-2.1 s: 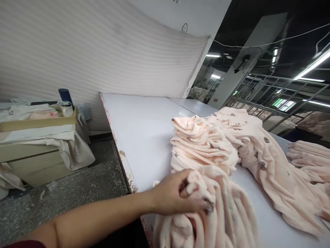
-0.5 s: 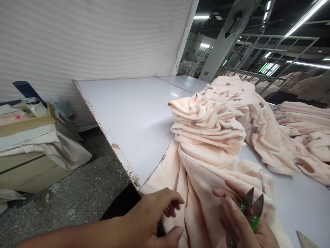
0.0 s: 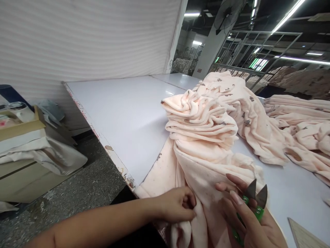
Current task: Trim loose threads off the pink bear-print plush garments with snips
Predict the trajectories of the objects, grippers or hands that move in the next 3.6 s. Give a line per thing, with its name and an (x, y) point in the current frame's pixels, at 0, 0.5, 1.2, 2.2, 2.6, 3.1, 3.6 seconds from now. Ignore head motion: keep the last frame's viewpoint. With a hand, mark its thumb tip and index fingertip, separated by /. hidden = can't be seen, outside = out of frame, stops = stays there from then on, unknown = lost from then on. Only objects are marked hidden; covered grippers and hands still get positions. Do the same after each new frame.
green-handled thread snips: (252, 207) (251, 209) (264, 224) outside (236, 204) (245, 211) (202, 188)
pink bear-print plush garment: (202, 193) (200, 198) (197, 205) (222, 208) (206, 207) (208, 204) (207, 187)
right hand: (231, 193)/(230, 180) (235, 194)/(233, 178) (249, 207)/(242, 189) (226, 235)/(217, 201) (226, 195)/(221, 178) (234, 198)/(229, 181) (191, 186)/(192, 172)

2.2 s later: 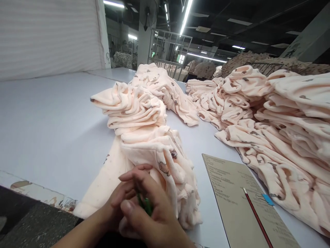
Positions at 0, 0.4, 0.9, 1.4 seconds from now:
green-handled thread snips: (144, 200) (155, 164) (158, 165) (135, 166)
pink bear-print plush garment: (147, 172) (143, 178) (139, 176) (136, 163)
left hand: (139, 177)/(148, 168) (128, 192)/(121, 189) (134, 185)/(140, 188) (129, 207)/(144, 198)
right hand: (131, 193)/(129, 171) (147, 162)/(145, 151) (149, 161)/(151, 149) (123, 169)/(129, 157)

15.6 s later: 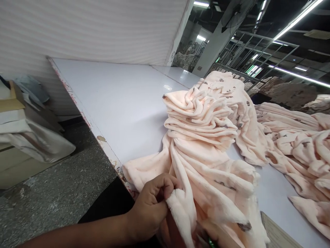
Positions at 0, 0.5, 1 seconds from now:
left hand: (176, 201)/(165, 201) (172, 213)/(164, 210) outside/(190, 230)

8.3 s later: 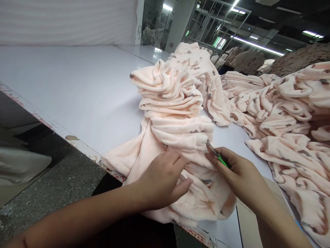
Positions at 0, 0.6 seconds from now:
green-handled thread snips: (219, 157) (228, 169)
left hand: (193, 198)/(194, 188) (222, 206)/(203, 186)
right hand: (209, 156)/(209, 161) (211, 165)/(208, 153)

